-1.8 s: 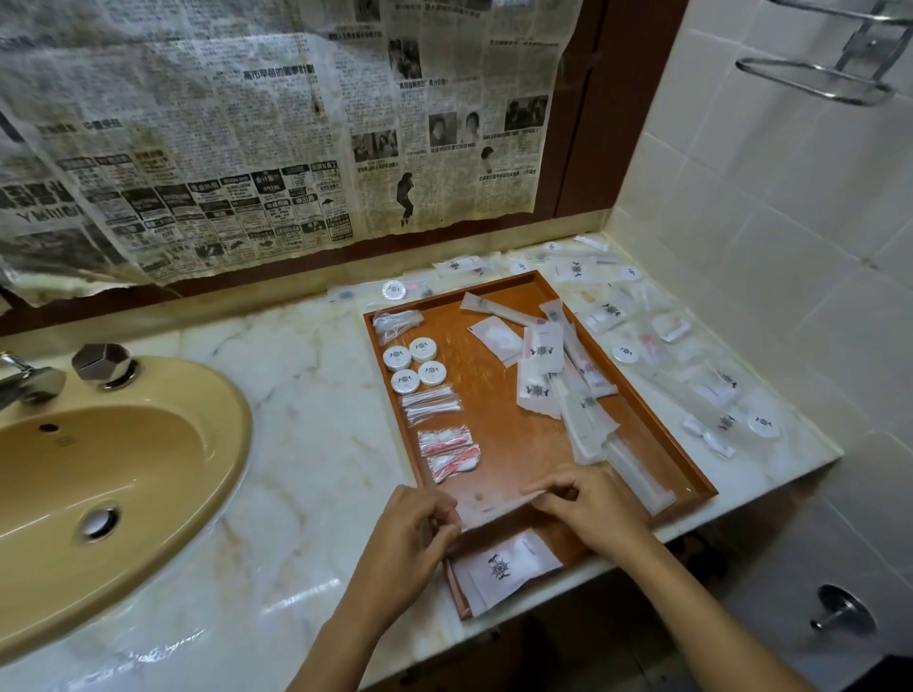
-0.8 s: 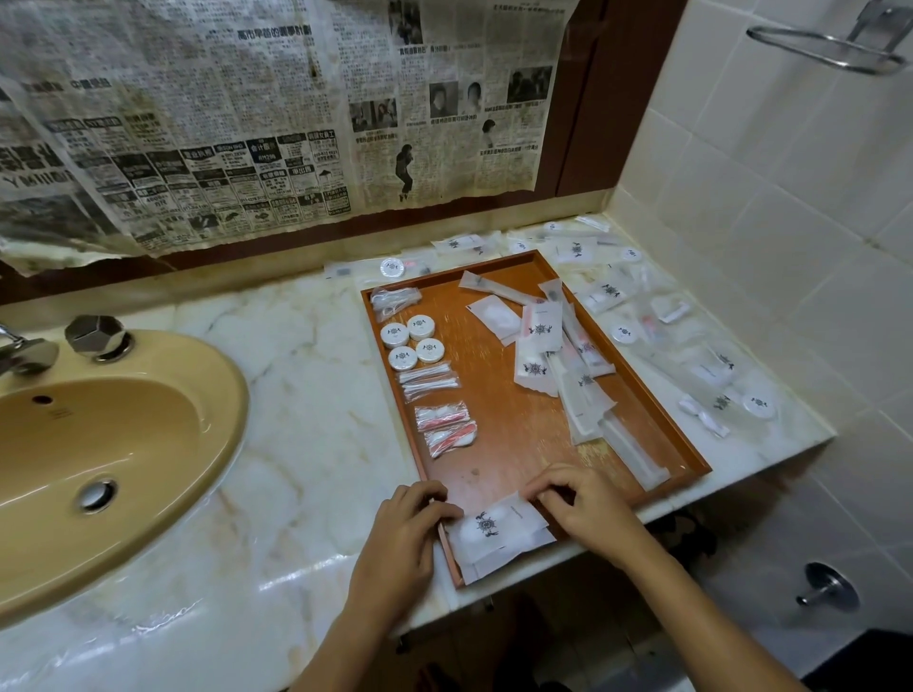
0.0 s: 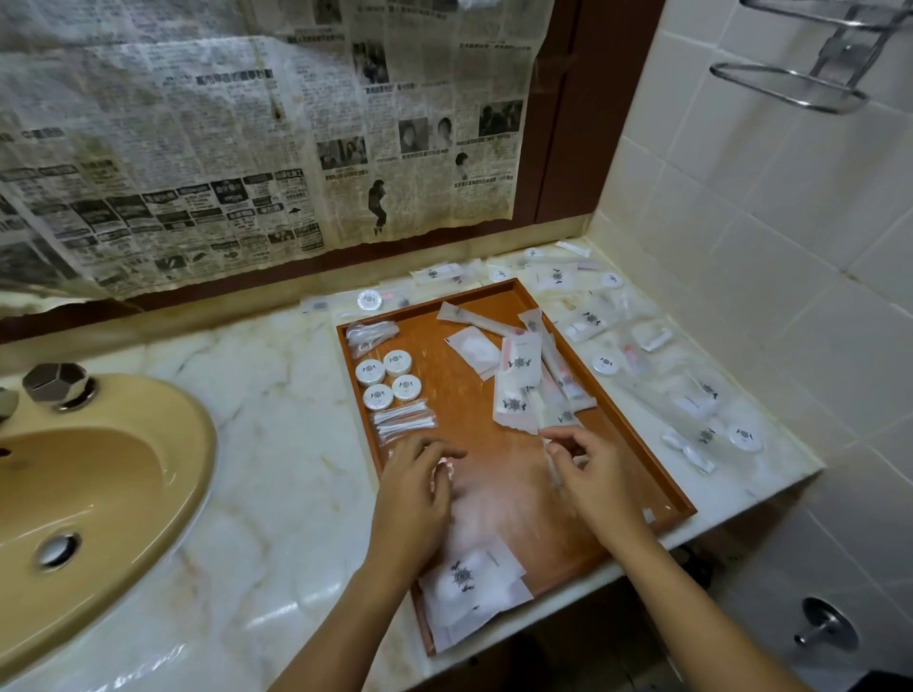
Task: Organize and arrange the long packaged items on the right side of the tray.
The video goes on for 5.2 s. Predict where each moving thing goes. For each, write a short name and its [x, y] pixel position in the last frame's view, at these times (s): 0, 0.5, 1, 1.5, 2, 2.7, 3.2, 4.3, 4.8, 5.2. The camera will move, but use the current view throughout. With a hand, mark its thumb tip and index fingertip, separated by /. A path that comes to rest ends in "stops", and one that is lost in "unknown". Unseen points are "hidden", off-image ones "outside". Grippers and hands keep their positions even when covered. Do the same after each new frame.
small frosted sachet with pink edge: [521, 360] [521, 360] [525, 357] [522, 336] [489, 381] [464, 527] [469, 556] stops
left hand: [440, 466]/[463, 454] [522, 384]/[520, 363] [532, 379]/[528, 359] [508, 344]/[513, 344] [457, 386]/[459, 392] [424, 553]/[431, 548] [400, 574]/[434, 563] [410, 546]/[444, 535] [473, 436]/[496, 428] [511, 415]/[521, 400]
right hand: [553, 445]/[542, 432] [573, 375]/[564, 363] [580, 367]/[572, 356] [570, 347]/[566, 333] [530, 372]/[528, 374] [501, 513]/[495, 509] [514, 526]/[496, 532] [522, 527]/[504, 527] [545, 427]/[533, 417] [568, 400]/[558, 391]

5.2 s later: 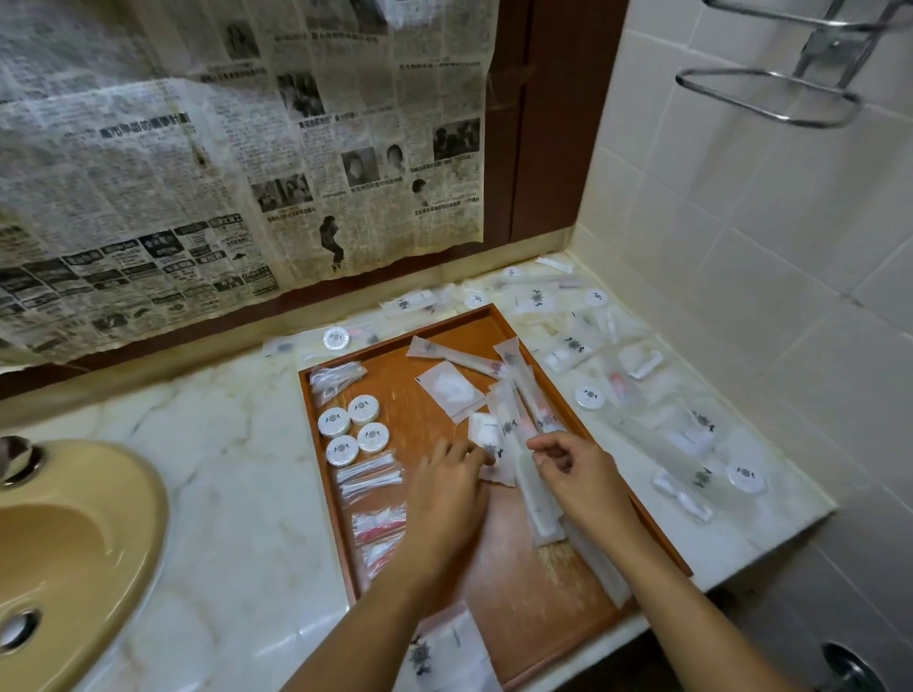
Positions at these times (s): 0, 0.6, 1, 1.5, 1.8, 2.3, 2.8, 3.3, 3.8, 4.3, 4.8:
small frosted sachet with white contents: [488, 445] [481, 436] [462, 464] [429, 540] [432, 593] [435, 628] stops
left hand: [481, 471]/[493, 451] [470, 442]/[470, 444] [422, 463]/[425, 470] [375, 569]/[373, 572] [381, 624]/[380, 623] [344, 651]/[383, 636] [345, 659]/[389, 637] [340, 653]/[387, 626] [378, 506]/[406, 491] [447, 418]/[452, 401] [458, 412]/[454, 402]
right hand: [541, 454]/[529, 445] [536, 441]/[527, 429] [500, 461]/[496, 455] [479, 536]/[468, 529] [475, 587]/[461, 585] [473, 626]/[460, 632] [466, 610]/[453, 607] [475, 593]/[461, 590] [498, 475]/[483, 467] [483, 443]/[469, 426] [495, 476]/[484, 449]

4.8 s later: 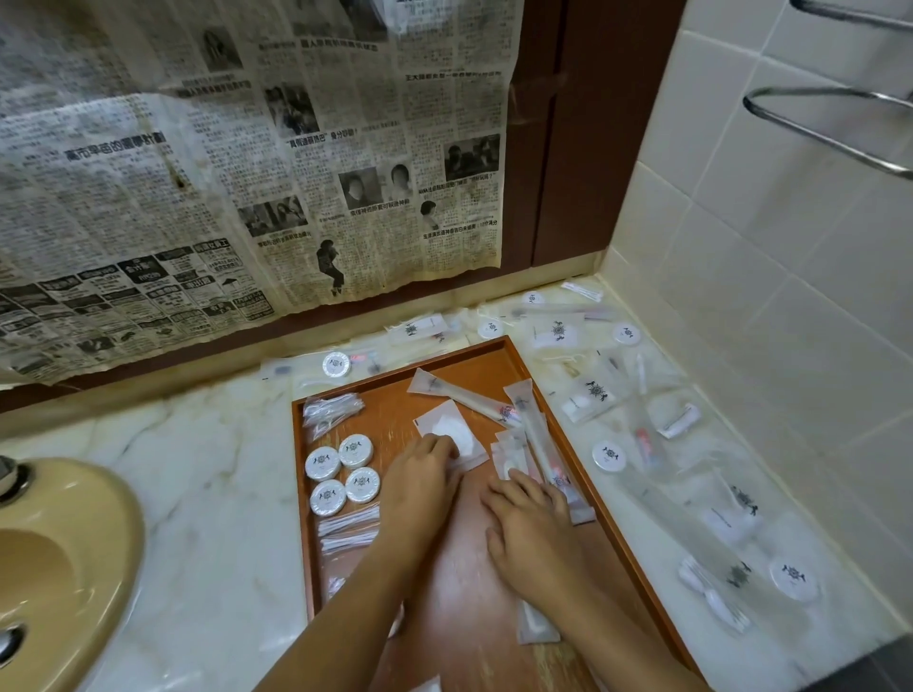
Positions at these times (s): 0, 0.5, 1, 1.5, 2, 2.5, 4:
small frosted sachet with cotton pad: [451, 434] [441, 430] [405, 501] [388, 605] outside outside outside
left hand: [456, 465]/[453, 453] [435, 437]/[431, 445] [364, 511]/[378, 513] [334, 625]/[335, 602] outside/[337, 689] outside [353, 475]/[364, 461]
right hand: [491, 547]/[482, 511] [483, 509]/[475, 475] [436, 494]/[430, 497] [432, 587]/[418, 601] [427, 682]/outside outside/[428, 675] [486, 464]/[482, 449]

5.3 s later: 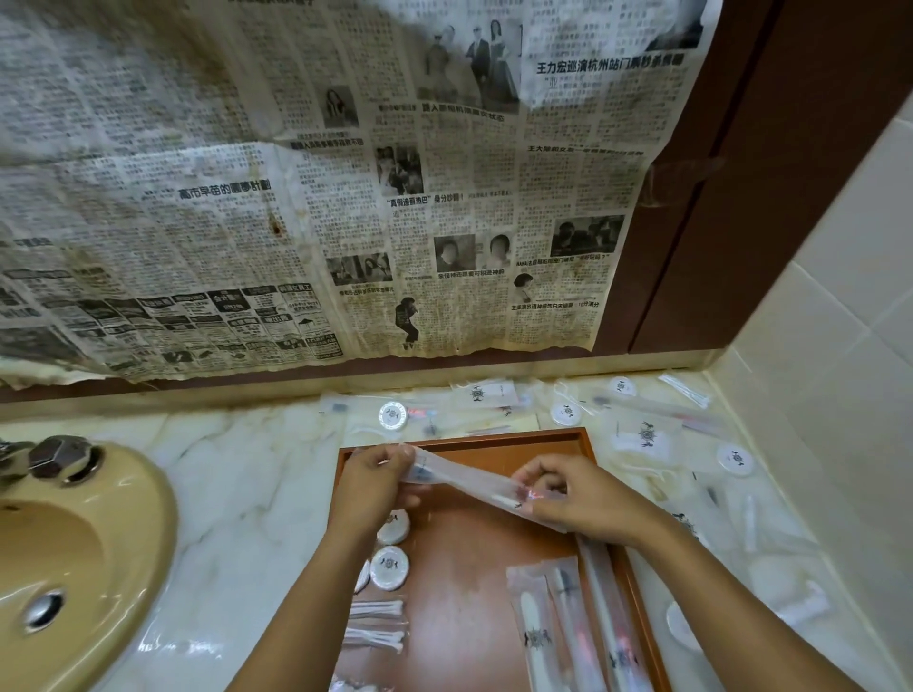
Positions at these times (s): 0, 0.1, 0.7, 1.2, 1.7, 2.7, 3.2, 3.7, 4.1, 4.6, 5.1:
long wrapped toothbrush kit: [478, 485] [475, 486] [486, 509] [490, 498] [498, 496] [511, 486] [504, 463] stops
left hand: [405, 450]/[419, 460] [400, 455]/[412, 464] [420, 506]/[422, 484] [410, 502]/[412, 491] [418, 490]/[421, 487] [433, 477]/[435, 480] [428, 451]/[429, 438] [453, 482]/[454, 471] [452, 545]/[453, 488] [447, 507]/[454, 457] [570, 508]/[569, 503]
right hand: [522, 506]/[514, 488] [524, 509]/[512, 487] [560, 534]/[541, 521] [572, 493]/[563, 487] [577, 492]/[568, 500] [586, 482]/[595, 495] [574, 450]/[575, 452] [570, 475]/[565, 461] [563, 481]/[559, 453] [583, 471]/[572, 439] [616, 610]/[609, 589]

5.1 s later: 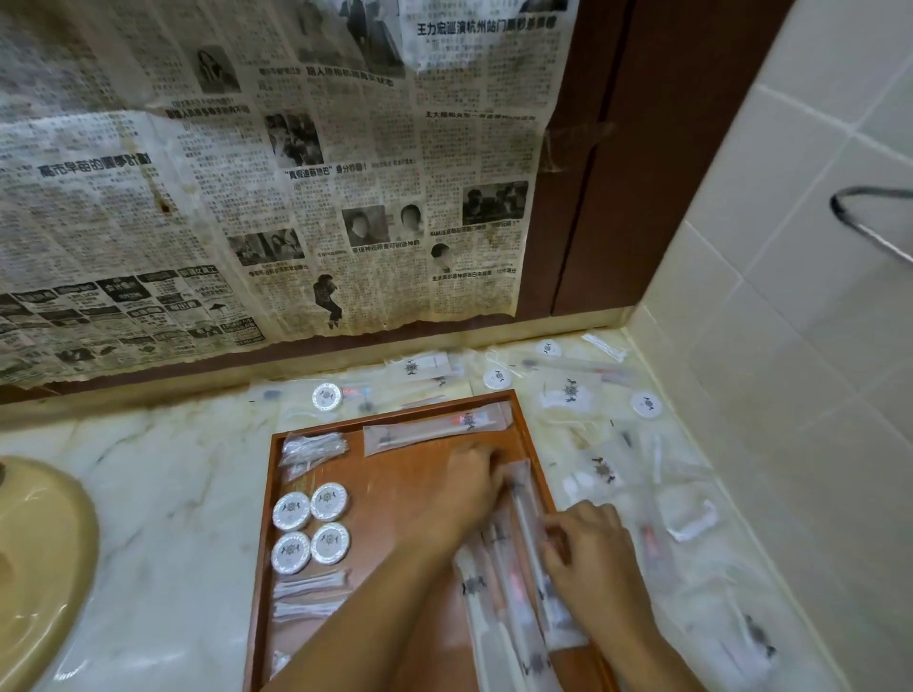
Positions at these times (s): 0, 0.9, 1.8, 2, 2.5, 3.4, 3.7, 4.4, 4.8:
long wrapped toothbrush kit: [539, 554] [470, 488] [446, 473] [441, 470] [442, 472] [448, 470] [450, 470] [448, 460] [445, 460]
left hand: [503, 465]/[503, 461] [400, 442]/[409, 448] [368, 474]/[376, 459] [367, 473]/[376, 461] [371, 470]/[380, 458] [367, 463]/[381, 456] [370, 466]/[386, 462] [363, 473]/[367, 459] [364, 464]/[370, 446]
right hand: [546, 551]/[539, 533] [508, 521]/[523, 531] [510, 481]/[500, 467] [529, 473]/[509, 451] [504, 468]/[539, 477] [519, 471]/[510, 450] [522, 465]/[510, 451] [516, 437]/[510, 420] [504, 442]/[504, 423]

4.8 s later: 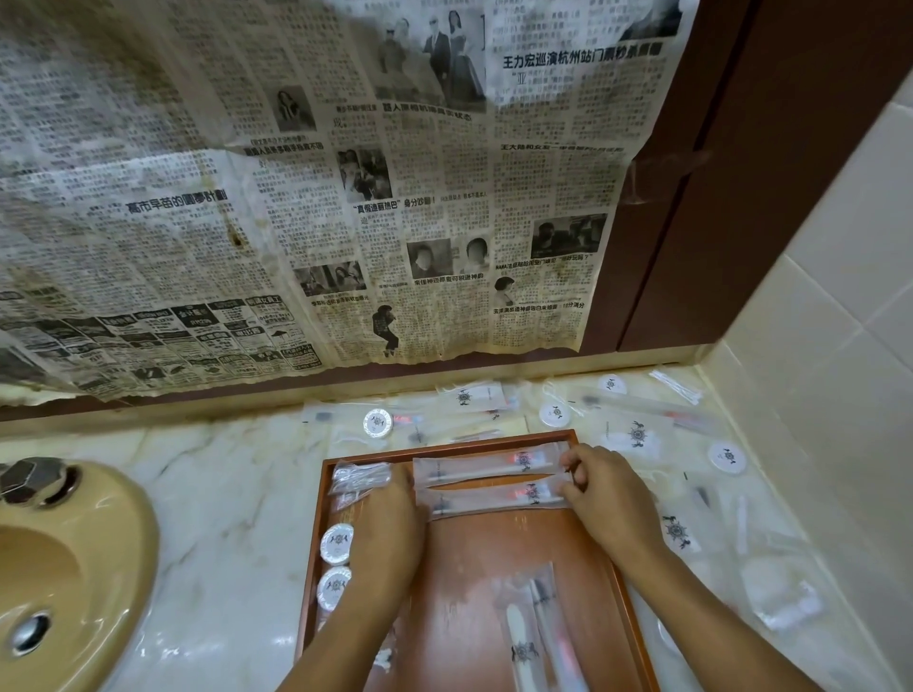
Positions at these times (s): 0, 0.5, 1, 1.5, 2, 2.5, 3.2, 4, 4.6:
left hand: [412, 502]/[419, 484] [428, 520]/[439, 501] [413, 517]/[425, 516] [489, 522]/[490, 511] [500, 500]/[504, 488] [503, 493]/[501, 484] [501, 497]/[510, 485] [445, 551]/[448, 513] [435, 547]/[443, 509]
right hand: [561, 488]/[561, 467] [555, 521]/[546, 502] [557, 513]/[551, 506] [564, 518]/[556, 496] [565, 521]/[557, 498] [565, 517]/[557, 496] [567, 518]/[558, 493] [564, 513]/[557, 500] [563, 506]/[556, 493]

